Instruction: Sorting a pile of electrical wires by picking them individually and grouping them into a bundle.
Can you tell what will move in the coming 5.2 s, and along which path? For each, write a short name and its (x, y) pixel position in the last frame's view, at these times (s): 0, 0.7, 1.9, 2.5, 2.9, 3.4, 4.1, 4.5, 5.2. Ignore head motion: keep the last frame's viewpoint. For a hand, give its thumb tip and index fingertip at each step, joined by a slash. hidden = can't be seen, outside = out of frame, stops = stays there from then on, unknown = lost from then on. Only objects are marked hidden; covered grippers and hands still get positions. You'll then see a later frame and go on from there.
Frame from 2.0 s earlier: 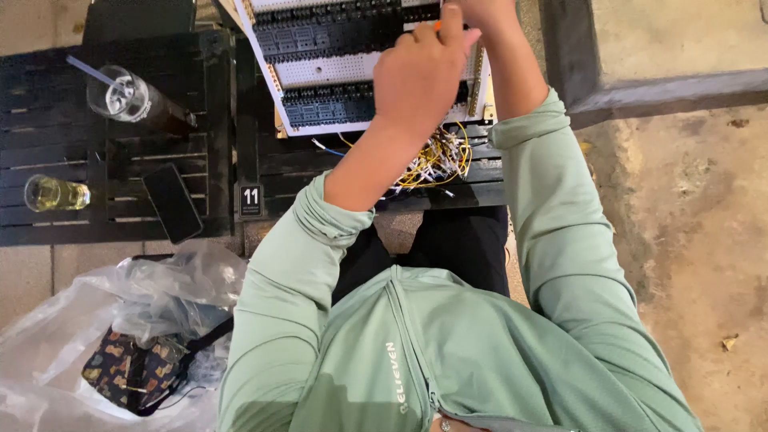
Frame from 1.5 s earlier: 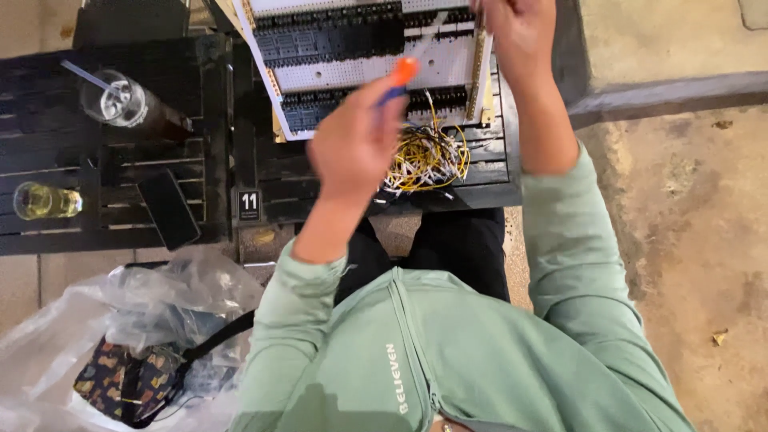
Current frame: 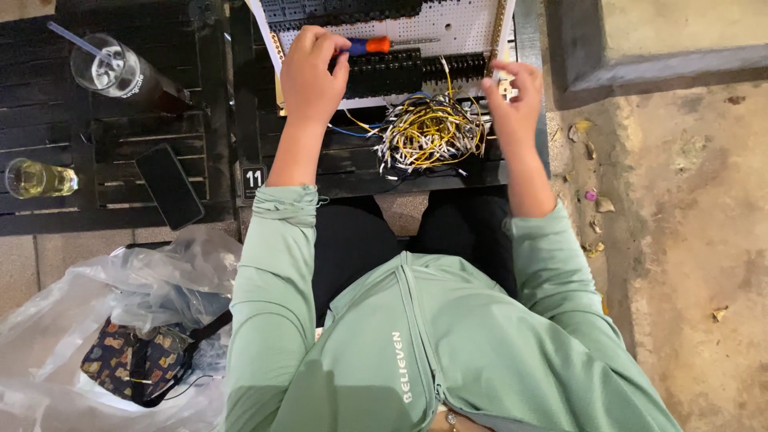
orange and blue screwdriver: (373, 46) outside stops
white panel with black terminal blocks: (386, 36) outside outside outside stops
bundle of white-tipped wires: hidden hidden hidden hidden (485, 87) (421, 88) (412, 108) (422, 100) (412, 131)
left hand: (342, 53)/(346, 46) (248, 25)/(242, 5) outside (341, 100)/(334, 76) (343, 121)/(333, 101) (384, 120)/(357, 61) (394, 109)/(413, 97) (413, 112)/(430, 119) (410, 158)/(400, 92)
right hand: (486, 80)/(492, 63) (499, 5)/outside outside (465, 76)/(470, 63) (474, 70)/(475, 75) (409, 88)/(404, 84) (423, 103)/(421, 91) (443, 70)/(438, 73) (407, 109)/(401, 110)

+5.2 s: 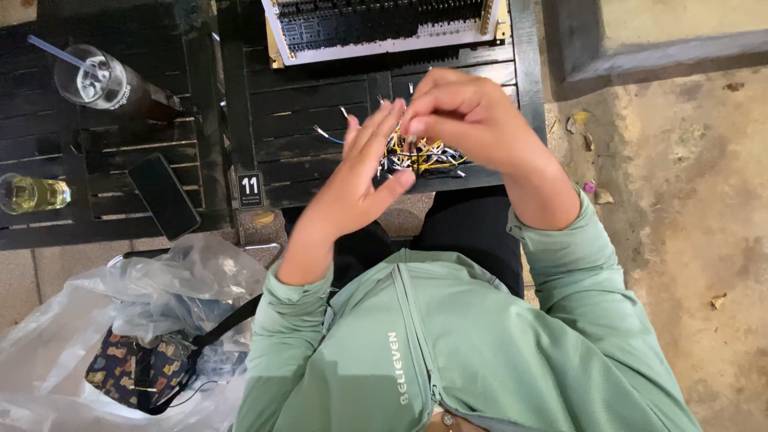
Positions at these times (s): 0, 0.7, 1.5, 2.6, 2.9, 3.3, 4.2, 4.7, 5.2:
bundle of white-tipped wires: (413, 146) (347, 151) (377, 107) (338, 106) (299, 111) (338, 121) (358, 62) (342, 63) (340, 92)
left hand: (411, 171)/(400, 106) (346, 144)/(363, 145) (382, 98)/(402, 90) (321, 86)/(339, 89) (283, 96)/(302, 96) (323, 101)/(342, 93) (375, 57)/(386, 42) (329, 46)/(353, 56) (325, 69)/(348, 80)
right hand: (408, 125)/(402, 127) (414, 127)/(411, 119) (429, 49)/(428, 53) (397, 153)/(395, 148) (425, 88)/(427, 87) (390, 63)/(392, 60) (390, 54)/(385, 38) (423, 117)/(419, 115) (416, 140)/(417, 138)

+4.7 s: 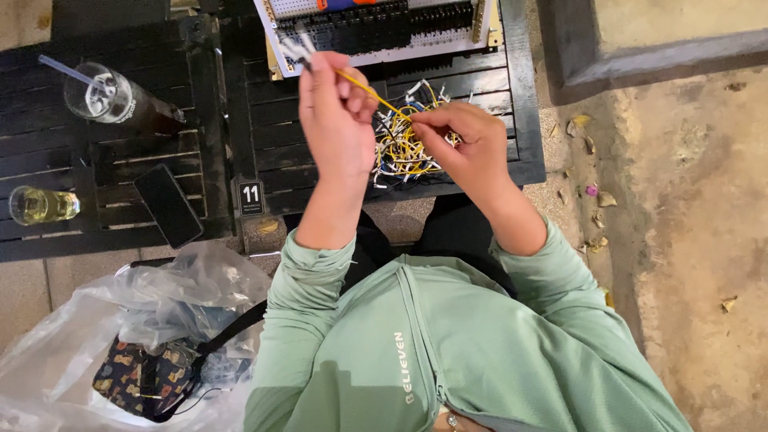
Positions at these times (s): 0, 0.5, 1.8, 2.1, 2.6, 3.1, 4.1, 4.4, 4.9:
bundle of white-tipped wires: (335, 74) (335, 102) (379, 109) (383, 116) (368, 103) (324, 103) (363, 65) (369, 53) (356, 77)
left hand: (322, 59)/(345, 67) (320, 81)/(342, 91) (396, 99)/(406, 95) (396, 107)/(407, 104) (363, 83)/(383, 90) (309, 75)/(331, 81) (387, 58)/(397, 49) (391, 43)/(396, 76) (378, 68)/(388, 70)
right hand: (416, 125)/(412, 122) (412, 146)/(413, 145) (401, 121)/(407, 112) (409, 140)/(412, 131) (398, 143)/(401, 138) (429, 104)/(436, 102) (433, 8)/outside (391, 40)/(385, 6) (402, 75)/(391, 71)

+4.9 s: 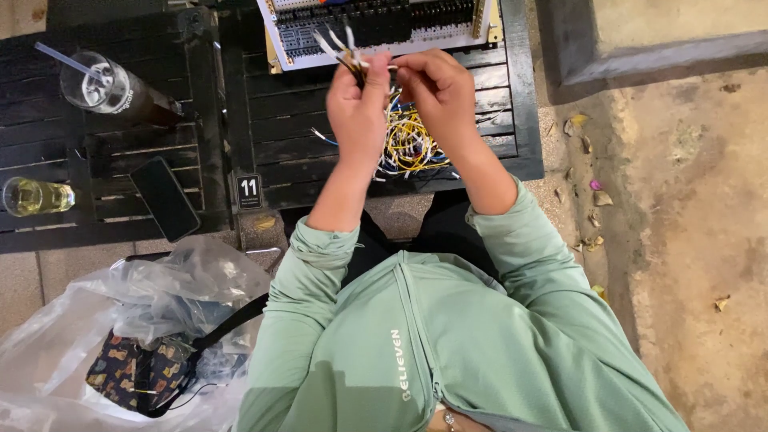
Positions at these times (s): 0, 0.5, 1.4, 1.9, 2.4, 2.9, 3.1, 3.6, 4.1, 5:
bundle of white-tipped wires: (359, 71) (362, 76) (349, 113) (367, 96) (370, 96) (369, 101) (368, 100) (362, 94) (338, 104) (358, 99)
left hand: (381, 61)/(391, 64) (383, 69)/(392, 67) (352, 95)/(375, 100) (379, 83)/(387, 77) (379, 86)/(393, 87) (369, 90)/(384, 88) (374, 94)/(389, 93) (356, 78)/(372, 82) (336, 82)/(359, 75) (373, 79)/(381, 84)
right hand: (405, 70)/(394, 65) (405, 86)/(403, 79) (416, 75)/(416, 76) (411, 119)/(416, 127) (418, 135)/(425, 146) (411, 135)/(417, 147) (428, 106)/(434, 124) (402, 129)/(409, 124) (436, 104)/(438, 103) (402, 119)/(402, 118)

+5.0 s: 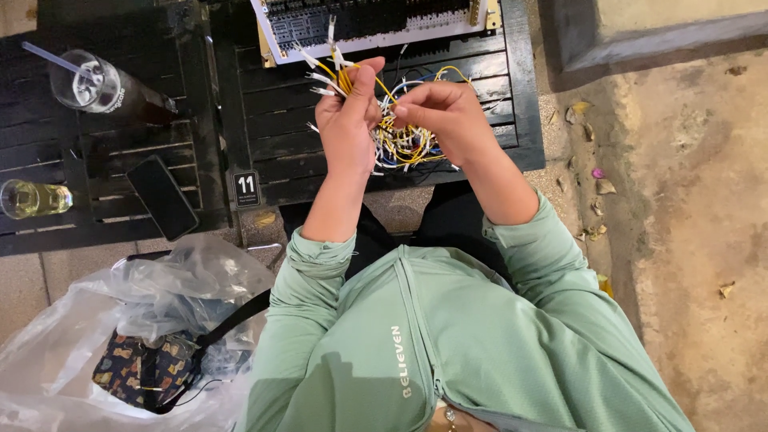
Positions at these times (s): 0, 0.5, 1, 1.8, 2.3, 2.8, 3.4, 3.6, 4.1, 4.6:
bundle of white-tipped wires: (352, 92) (345, 97) (300, 101) (371, 113) (369, 108) (366, 118) (367, 110) (360, 110) (343, 123) (349, 112)
left hand: (366, 71)/(374, 76) (355, 76)/(370, 66) (284, 81)/(302, 76) (382, 88)/(397, 79) (390, 92)/(394, 87) (390, 108)/(402, 102) (385, 102)/(398, 89) (364, 94)/(392, 104) (339, 110)/(367, 107) (353, 81)/(369, 81)
right hand: (396, 112)/(397, 110) (396, 108)/(395, 109) (381, 149)/(399, 145) (416, 113)/(413, 114) (399, 134)/(403, 131) (408, 128)/(410, 125) (412, 131)/(411, 130) (396, 142)/(394, 130) (391, 152)/(390, 148) (446, 70)/(453, 81)

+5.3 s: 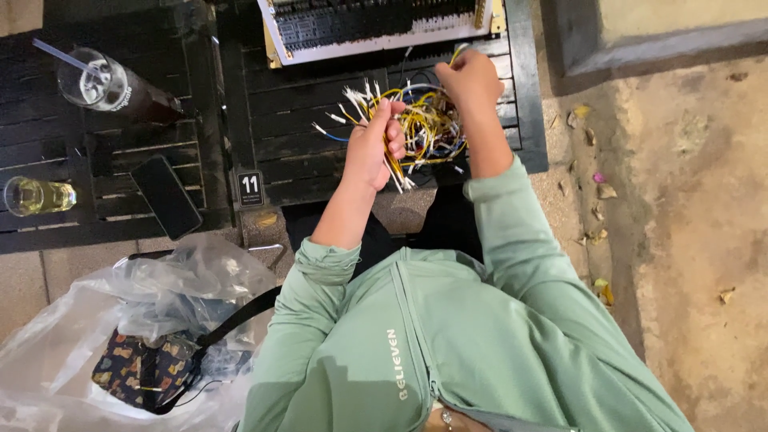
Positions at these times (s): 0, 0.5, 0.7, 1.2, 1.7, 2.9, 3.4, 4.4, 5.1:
bundle of white-tipped wires: (379, 130) (369, 105) (360, 108) (364, 114) (363, 121) (349, 95) (330, 104) (341, 105) (357, 105)
left hand: (385, 101)/(405, 108) (388, 82)/(394, 75) (381, 84)/(392, 77) (393, 93)/(398, 84) (384, 103)/(394, 96) (362, 72)/(376, 63) (343, 76)/(353, 74) (371, 85)/(361, 99) (377, 82)/(378, 78)
right hand: (444, 67)/(452, 76) (394, 104)/(394, 96) (401, 113)/(398, 114) (405, 122)/(399, 114) (410, 128)/(406, 114) (386, 94)/(382, 92) (394, 113)/(393, 111) (387, 97)/(387, 101) (397, 117)/(395, 117)

